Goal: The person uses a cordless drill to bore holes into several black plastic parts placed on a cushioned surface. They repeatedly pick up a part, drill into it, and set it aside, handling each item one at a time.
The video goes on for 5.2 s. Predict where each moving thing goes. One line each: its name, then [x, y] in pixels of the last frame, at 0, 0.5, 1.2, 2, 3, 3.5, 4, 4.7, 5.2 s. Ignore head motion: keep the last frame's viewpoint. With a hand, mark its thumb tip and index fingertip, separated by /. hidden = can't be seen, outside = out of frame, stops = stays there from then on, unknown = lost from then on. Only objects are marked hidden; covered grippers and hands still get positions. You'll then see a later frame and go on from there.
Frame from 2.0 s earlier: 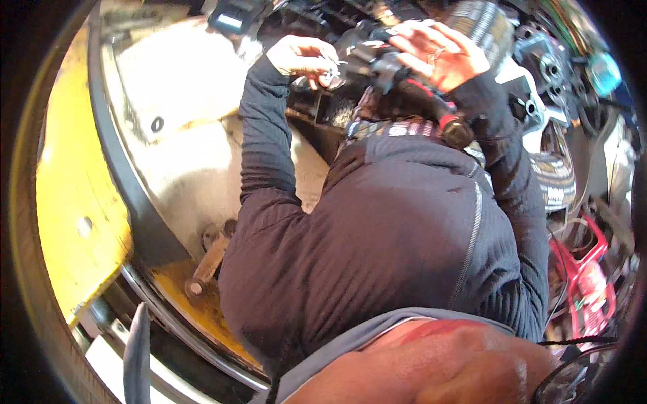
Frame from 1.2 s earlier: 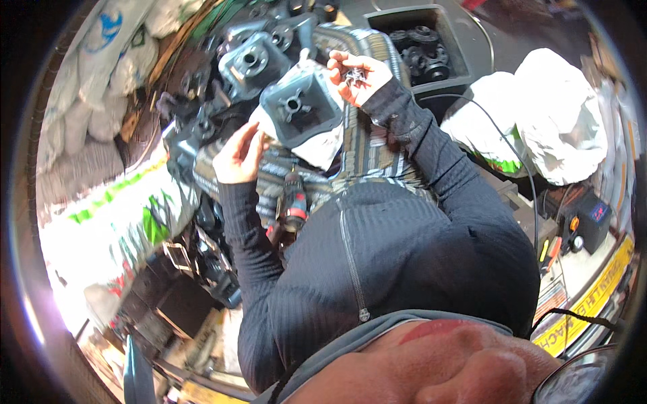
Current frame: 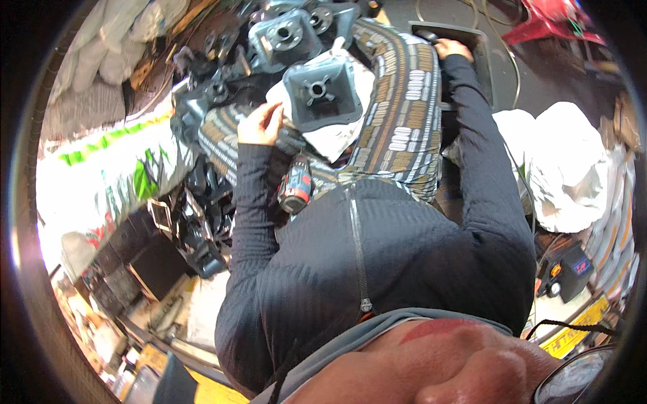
blue and red cordless drill: [296, 186] [296, 186] [296, 186] [268, 171] [270, 166] [273, 166] [250, 125] [248, 97] [245, 90]
handful of small silver screws: hidden hidden hidden [340, 92] [334, 108] [329, 114] hidden hidden hidden
black round flange with holes: [430, 37] [317, 90] [321, 89] [315, 89] [315, 89] [315, 89] [316, 93] [308, 92] [306, 91]
left hand: [279, 112]/[279, 105] [304, 95]/[295, 83] [313, 99]/[301, 90] [274, 196]/[262, 178] [286, 178]/[282, 153] [283, 182]/[273, 147] [261, 138]/[253, 118] [256, 117]/[255, 88] [263, 112]/[254, 81]
right hand: [437, 45]/[441, 40] [331, 78]/[326, 77] [322, 75]/[330, 66] [345, 71]/[317, 72] [330, 91]/[316, 83] [322, 95]/[310, 88] [335, 85]/[336, 84] [319, 80]/[321, 83] [317, 77]/[320, 82]

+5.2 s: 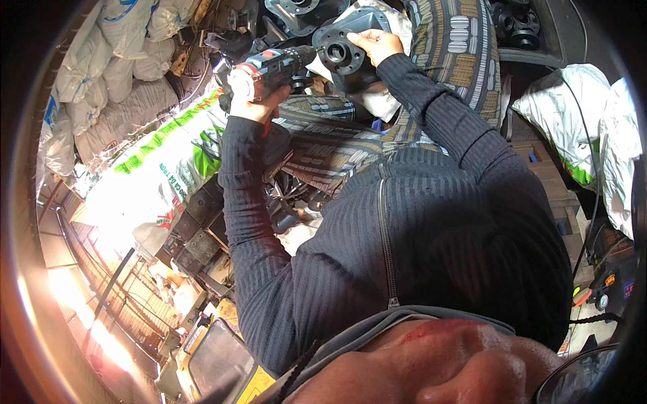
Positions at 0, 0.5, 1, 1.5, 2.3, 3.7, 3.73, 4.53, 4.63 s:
blue and red cordless drill: [268, 72] [267, 70] [278, 68] [292, 76] [301, 111] [313, 117] [310, 116] [329, 96] [329, 94]
handful of small silver screws: hidden hidden hidden hidden [387, 60] [395, 86] [397, 86] hidden hidden
left hand: [289, 91]/[272, 63] [289, 93]/[276, 67] [282, 84]/[283, 58] [298, 90]/[299, 70] [318, 142]/[307, 118] [323, 137]/[313, 113] [322, 136]/[313, 112] [325, 111]/[319, 97] [324, 108]/[315, 93]
right hand: [347, 36]/[354, 39] [348, 35]/[353, 40] [357, 42]/[368, 43] [360, 48]/[370, 50] [385, 41]/[357, 42] [372, 62]/[363, 64] [378, 61]/[369, 62] [363, 48]/[370, 55] [363, 49]/[369, 55]

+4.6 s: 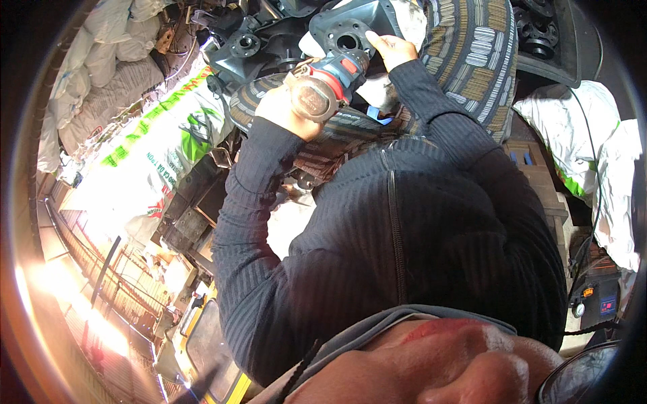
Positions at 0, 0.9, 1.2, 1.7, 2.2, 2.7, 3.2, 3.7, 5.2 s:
blue and red cordless drill: [328, 84] [306, 94] [312, 124] [320, 117] [314, 120] [302, 123] [302, 120] [314, 127] [290, 124]
handful of small silver screws: hidden hidden [388, 60] [385, 67] [384, 69] [387, 65] [381, 69] [384, 65] [380, 84]
left hand: [324, 106]/[315, 88] [329, 120]/[313, 92] [335, 150]/[318, 121] [336, 138]/[319, 109] [330, 143]/[318, 113] [321, 141]/[316, 122] [319, 138]/[315, 118] [328, 147]/[322, 120] [310, 141]/[304, 122]
right hand: [367, 36]/[372, 42] [389, 29]/[377, 28] [385, 41]/[360, 40] [374, 46]/[351, 43] [371, 49]/[348, 52] [373, 42]/[356, 44] [372, 50]/[345, 48] [375, 41]/[350, 40] [356, 59]/[351, 67]

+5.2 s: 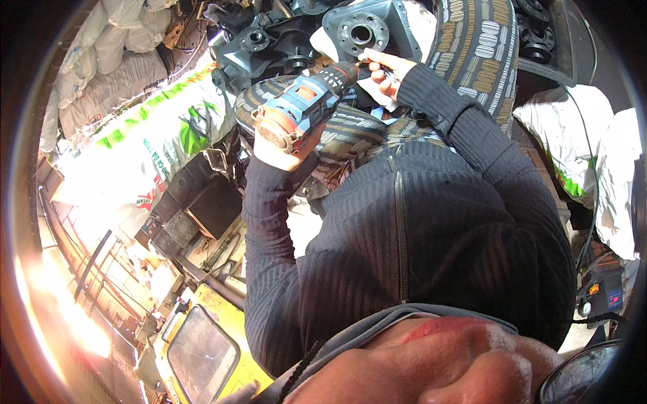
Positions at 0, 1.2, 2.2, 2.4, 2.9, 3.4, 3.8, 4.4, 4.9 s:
blue and red cordless drill: [300, 105] [315, 78] [302, 97] [318, 101] [328, 94] [343, 95] [316, 82] [323, 95] [318, 49]
handful of small silver screws: [390, 78] hidden [408, 61] [400, 61] [393, 62] [396, 65] [394, 61] [393, 66] hidden
left hand: [319, 125]/[315, 104] [313, 110]/[298, 84] [329, 124]/[319, 97] [343, 126]/[330, 95] [346, 118]/[334, 89] [352, 122]/[338, 74] [333, 106]/[324, 76] [325, 124]/[318, 91] [323, 80]/[308, 56]
right hand: [368, 52]/[362, 60] [386, 35]/[387, 33] [397, 37]/[382, 31] [392, 40]/[380, 34] [389, 40]/[382, 39] [387, 38]/[375, 40] [383, 37]/[375, 38] [380, 41]/[367, 39] [390, 35]/[385, 34]

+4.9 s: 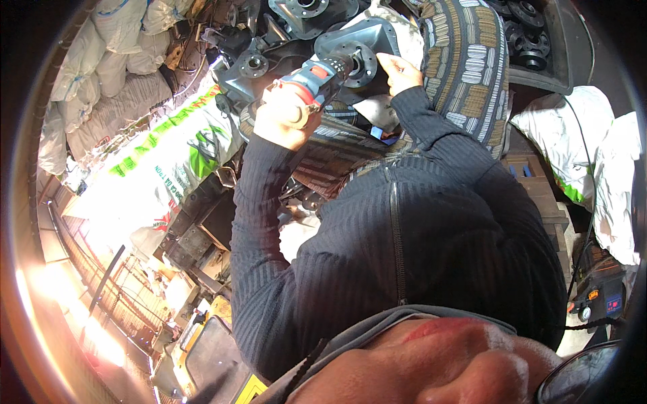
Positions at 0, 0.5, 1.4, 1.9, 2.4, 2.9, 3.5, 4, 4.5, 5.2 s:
blue and red cordless drill: [310, 86] [316, 74] [317, 50] [326, 43] [317, 67] [342, 183] stops
black plastic pyramid-shaped housing: [359, 53] [360, 56] [364, 54] [361, 54] [361, 48] [291, 49] [254, 46] [257, 41] [261, 35] [261, 35]
black round flange with holes: [354, 65] [354, 74] [351, 58] [354, 56] [355, 45] [354, 21] hidden hidden hidden [243, 35]
black plastic pyramid-shaped housing: hidden hidden hidden hidden hidden hidden hidden [265, 129] [271, 133] [365, 54]
left hand: [318, 115]/[303, 92] [312, 104]/[310, 77] [325, 84]/[322, 51] [327, 75]/[324, 54] [332, 102]/[326, 79] [295, 161]/[276, 127] [241, 59]/[240, 63] [275, 114]/[273, 118] [270, 140]/[267, 139] [371, 89]/[392, 74]
right hand: [381, 58]/[377, 56] [367, 73]/[367, 76] [364, 63]/[366, 65] [366, 59]/[371, 67] [367, 53]/[373, 56] [362, 47]/[355, 50] [421, 43]/[404, 44] [420, 33]/[407, 31] [428, 37]/[415, 34] [547, 23]/[542, 24]

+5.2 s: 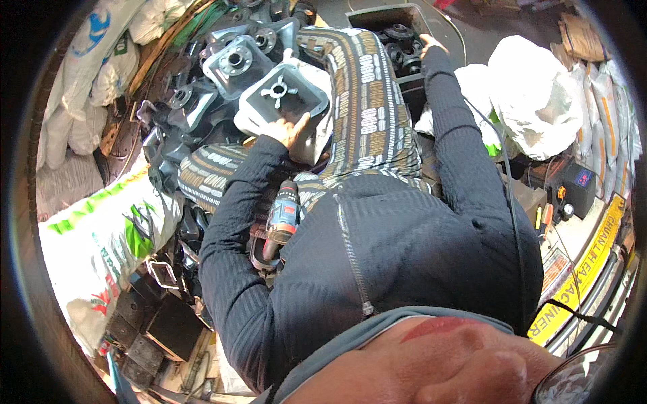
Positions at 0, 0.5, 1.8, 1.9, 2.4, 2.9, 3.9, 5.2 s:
blue and red cordless drill: [283, 216] [283, 216] [238, 209] [226, 193] [252, 162] [242, 167] [226, 128] [229, 119]
handful of small silver screws: hidden hidden hidden [312, 97] [305, 112] [310, 117] hidden hidden
black round flange with holes: [414, 44] [391, 26] [277, 102] [277, 101] [277, 101] [277, 101] [279, 108] [276, 118]
left hand: [292, 132]/[307, 114] [255, 141]/[248, 128] [252, 210]/[245, 193] [252, 203]/[243, 192] [280, 176]/[260, 153] [269, 182]/[253, 167] [247, 148]/[230, 129] [236, 140]/[231, 124]
right hand: [418, 35]/[415, 39] [386, 33]/[392, 34] [290, 80]/[277, 88] [301, 84]/[284, 91] [295, 102]/[272, 106] [289, 107]/[282, 108] [289, 99]/[293, 102] [287, 109]/[293, 113]

